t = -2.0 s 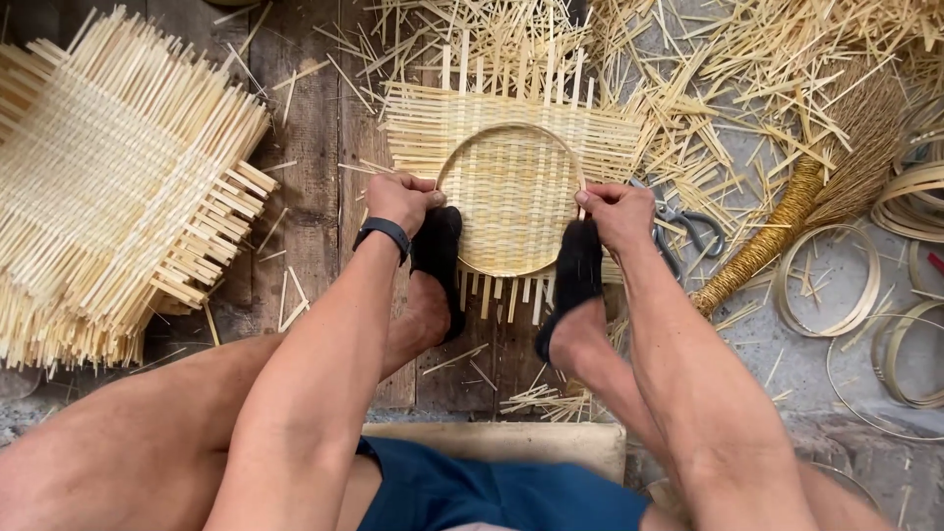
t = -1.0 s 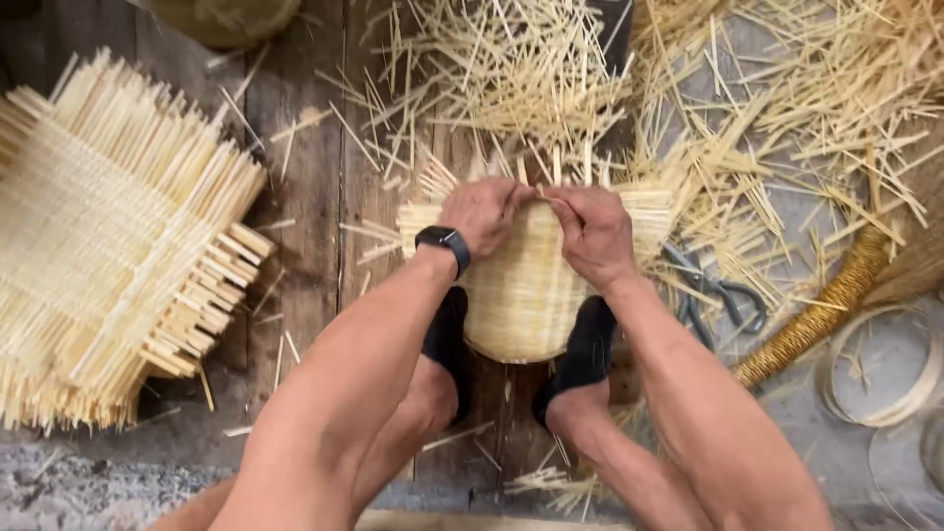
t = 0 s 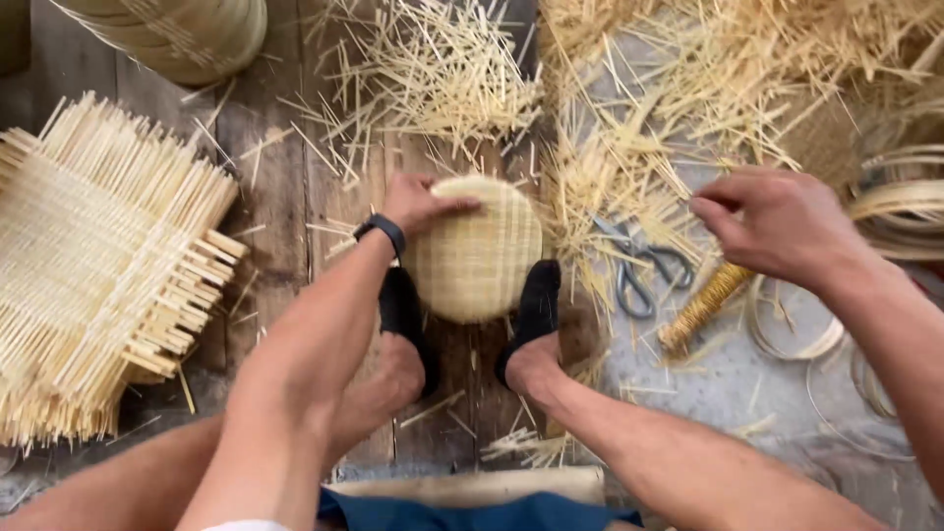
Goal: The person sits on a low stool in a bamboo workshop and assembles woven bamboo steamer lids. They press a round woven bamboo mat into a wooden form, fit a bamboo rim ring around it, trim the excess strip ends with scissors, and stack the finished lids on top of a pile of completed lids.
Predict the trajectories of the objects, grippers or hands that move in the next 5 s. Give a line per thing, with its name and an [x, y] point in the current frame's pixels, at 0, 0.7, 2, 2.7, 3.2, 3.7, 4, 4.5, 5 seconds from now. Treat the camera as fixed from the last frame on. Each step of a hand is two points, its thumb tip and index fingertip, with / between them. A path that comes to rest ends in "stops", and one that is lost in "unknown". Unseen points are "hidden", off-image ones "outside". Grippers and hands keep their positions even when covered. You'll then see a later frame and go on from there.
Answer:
woven bamboo mat: [472, 248] [489, 240] [477, 243] [498, 262] [490, 251] [482, 257] [487, 254] [485, 253] [483, 244]
bamboo rim ring: [472, 248] [479, 247] [470, 237] [495, 257] [492, 250] stops
round dark wooden form: hidden [479, 243] [472, 236] [498, 257] [495, 250] [490, 254] [492, 250] [488, 259] [485, 251]
gray metal scissors: [634, 257] [641, 280] [607, 280] [588, 254] [590, 248] [584, 247] [578, 233] [580, 243] [580, 232]
left hand: [476, 203]/[456, 195] [484, 292]/[508, 207] [495, 264]/[462, 200] [500, 289]/[512, 217] [519, 286]/[493, 211] [517, 283]/[478, 217] [517, 275]/[476, 219] [499, 298]/[499, 227] [509, 291]/[496, 213]
right hand: [696, 210]/[701, 206] [647, 312]/[662, 292] [596, 299]/[623, 288] [594, 260]/[617, 263] [611, 265]/[624, 261] [590, 258]/[610, 252] [573, 252]/[609, 236] [595, 248]/[610, 258] [594, 251]/[605, 240]

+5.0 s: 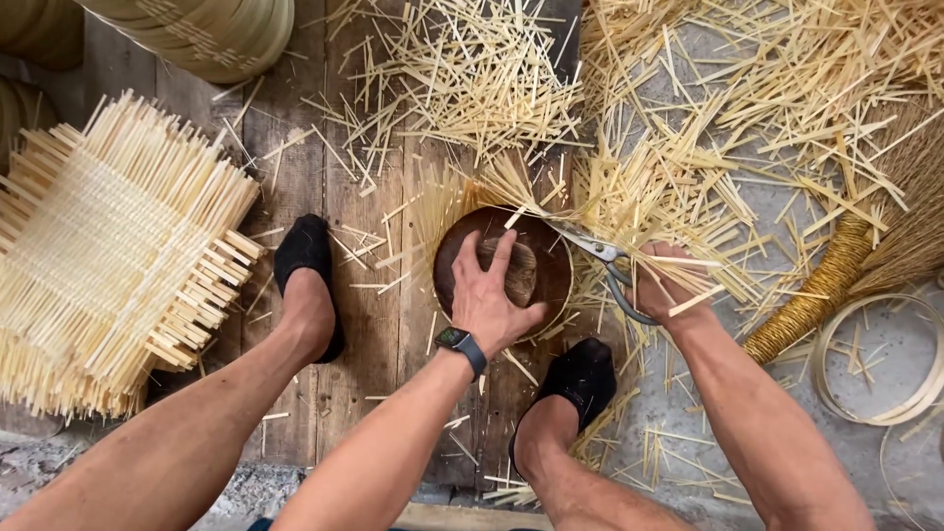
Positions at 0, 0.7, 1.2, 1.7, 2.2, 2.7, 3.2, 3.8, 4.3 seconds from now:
bamboo rim ring: [503, 274] [503, 281] [501, 284] [505, 281] [507, 287] [527, 306] [520, 308] [527, 273] [509, 275]
round dark wooden form: [503, 273] [503, 280] [501, 282] [505, 281] [507, 287] [527, 308] [520, 310] [527, 268] [513, 275]
gray metal scissors: [609, 257] [593, 248] [602, 256] [612, 256] [700, 213] [720, 221] stops
left hand: [527, 317]/[516, 234] [493, 324]/[549, 269] [521, 328]/[528, 253] [509, 330]/[539, 271] [520, 336]/[545, 269] [534, 232]/[517, 239] [462, 259]/[452, 255] [469, 291]/[470, 291] [462, 294]/[446, 280]
right hand: [625, 274]/[639, 263] [606, 264]/[633, 250] [633, 263]/[641, 256] [626, 275]/[654, 269] [674, 248]/[693, 252] [580, 279]/[586, 270] [584, 315]/[594, 305] [589, 314]/[578, 313] [547, 323]/[610, 251]

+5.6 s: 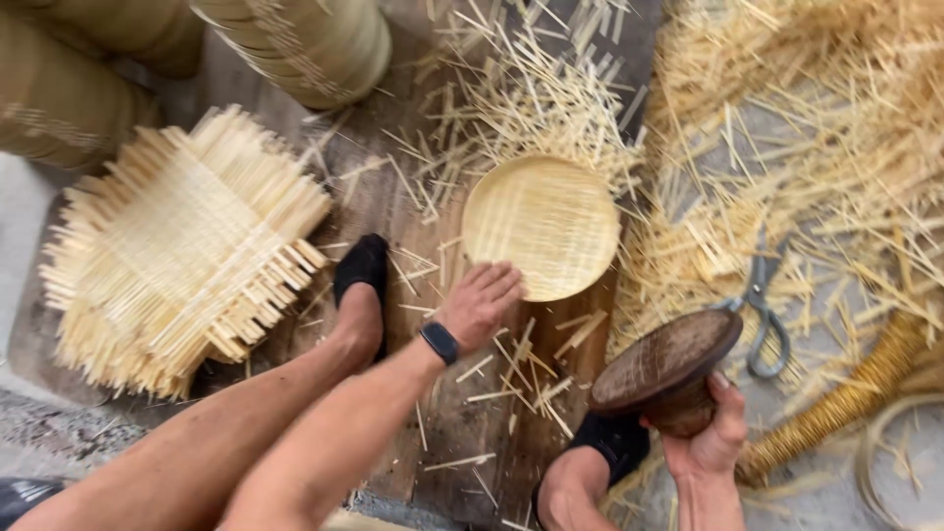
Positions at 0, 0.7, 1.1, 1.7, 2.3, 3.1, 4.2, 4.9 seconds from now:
woven bamboo mat: [541, 227] outside outside stops
bamboo rim ring: [541, 227] outside outside stops
round dark wooden form: [668, 372] [561, 343] [568, 347] [547, 305] [549, 302] hidden hidden hidden
woven bamboo mat: [192, 243] [192, 243] [192, 243] [192, 243] [173, 257] [528, 303] [530, 285] [550, 302]
bamboo rim ring: [907, 465] [907, 465] [907, 465] [907, 465] [907, 465] [907, 465] outside outside
left hand: [500, 297]/[524, 280] outside [244, 6]/outside [358, 224]/[370, 213] [266, 257]/[276, 251] [493, 335]/[470, 287] [501, 374]/[540, 332] [749, 466]/[788, 415]
right hand: [722, 376]/[682, 353] [533, 359]/[586, 314] [548, 354]/[607, 311] [607, 329]/[597, 328] [613, 351]/[603, 359] [621, 337]/[618, 323] outside [904, 508]/[870, 481]

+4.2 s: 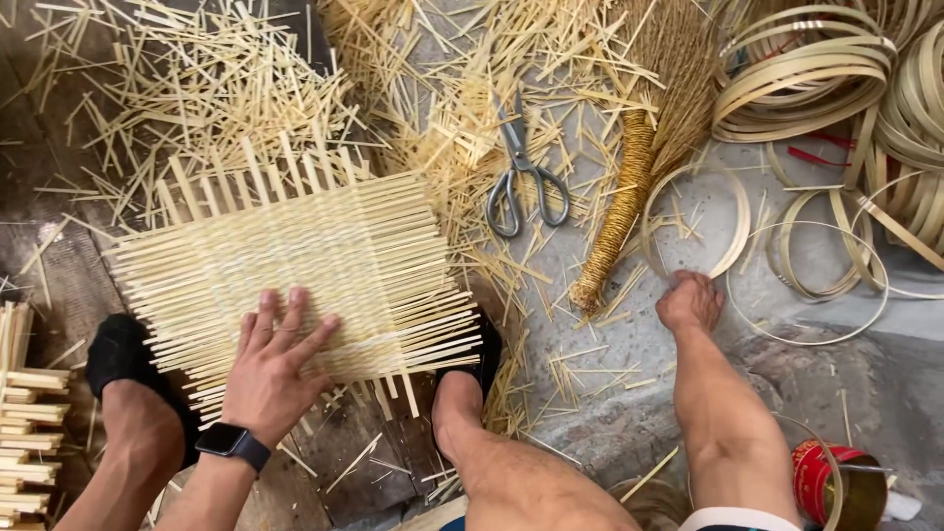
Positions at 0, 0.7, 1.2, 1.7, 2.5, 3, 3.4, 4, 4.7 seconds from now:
woven bamboo mat: [292, 280] [313, 285] [313, 285] [313, 285] [313, 285] [313, 285] [313, 285] [313, 285] [311, 269]
bamboo rim ring: [696, 223] [617, 261] outside [147, 382] [222, 297] [272, 316] [307, 304] [328, 307] [316, 301]
left hand: [331, 375]/[338, 314] [483, 314]/[482, 256] [174, 251]/[277, 335] [125, 263]/[188, 296] [160, 268]/[176, 252] [228, 303]/[224, 302] [250, 296]/[242, 295] [269, 288]/[258, 292] [285, 229]/[273, 201]
right hand: [672, 289]/[686, 263] [560, 272]/[547, 266] [258, 360]/[271, 345] [301, 184]/[302, 177] [377, 218]/[382, 197] [382, 250]/[382, 230] [396, 239]/[401, 233] [411, 242]/[413, 232] [312, 353]/[306, 276]

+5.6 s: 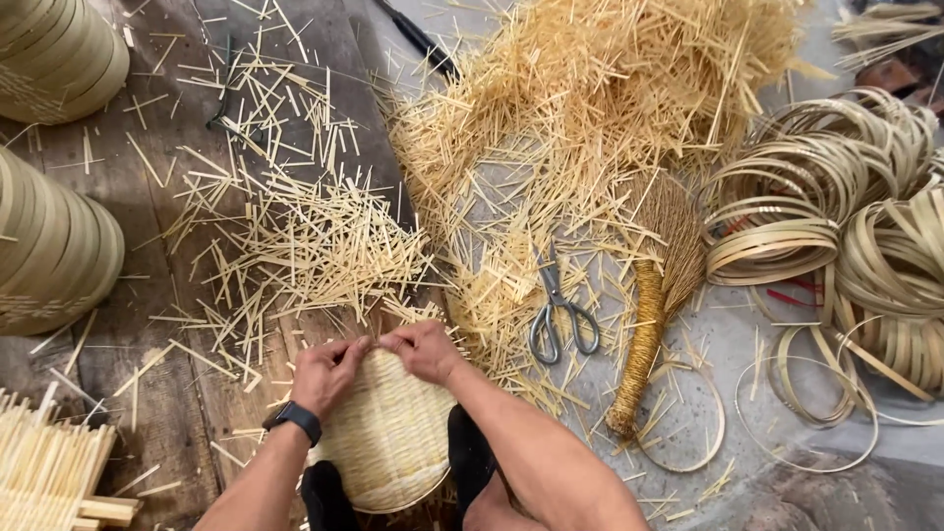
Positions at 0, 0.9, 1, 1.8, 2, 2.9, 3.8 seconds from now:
round dark wooden form: hidden hidden hidden [378, 437] [386, 423] [387, 428] [400, 437]
gray metal scissors: [556, 302] [556, 302] [556, 302] [537, 281] [547, 291] [482, 412] [498, 389]
woven bamboo mat: [383, 423] [374, 398] [381, 389] [386, 434] [397, 420] [399, 430] [402, 444]
bamboo rim ring: [383, 428] [372, 394] [379, 383] hidden hidden [387, 428] [400, 437]
left hand: [363, 343]/[362, 350] [382, 356]/[337, 321] [384, 363]/[344, 347] [428, 436]/[353, 391] [423, 434]/[379, 373] [430, 448]/[391, 384] [434, 469]/[408, 388]
right hand: [384, 346]/[389, 364] [519, 304]/[515, 297] [576, 283]/[591, 284] [534, 339]/[563, 314] [545, 344]/[566, 319] [490, 443]/[512, 414] [512, 391]/[522, 376]

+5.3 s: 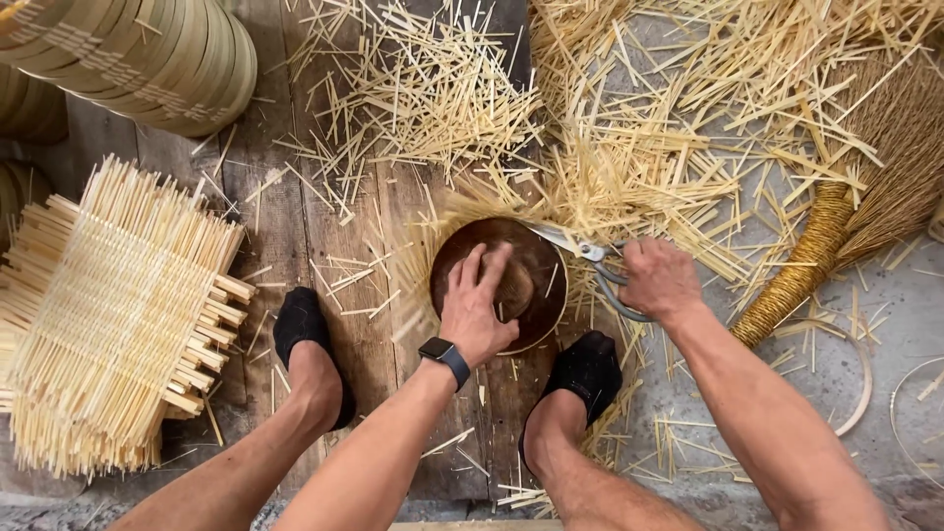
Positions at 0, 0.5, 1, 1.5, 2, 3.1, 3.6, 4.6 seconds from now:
round dark wooden form: [499, 285] [493, 280] [483, 286] [491, 281] [502, 281] [490, 281] [512, 300] [511, 291]
gray metal scissors: [594, 257] [589, 255] [581, 259] [582, 263] [595, 263] [669, 220] [690, 242] [690, 242]
bamboo rim ring: [499, 285] [493, 280] [483, 286] [491, 281] [502, 281] [490, 282] [512, 300] [511, 291]
left hand: [517, 321]/[498, 237] [517, 321]/[508, 240] [511, 321]/[515, 255] [509, 320]/[514, 256] [524, 313]/[521, 244] [520, 282]/[485, 219] [504, 220]/[483, 221] [457, 277]/[449, 278]
right hand: [628, 271]/[639, 256] [610, 271]/[630, 247] [587, 274]/[615, 254] [605, 274]/[614, 248] [616, 274]/[626, 267] [637, 251]/[691, 253] [569, 273]/[575, 272] [568, 312]/[574, 319]

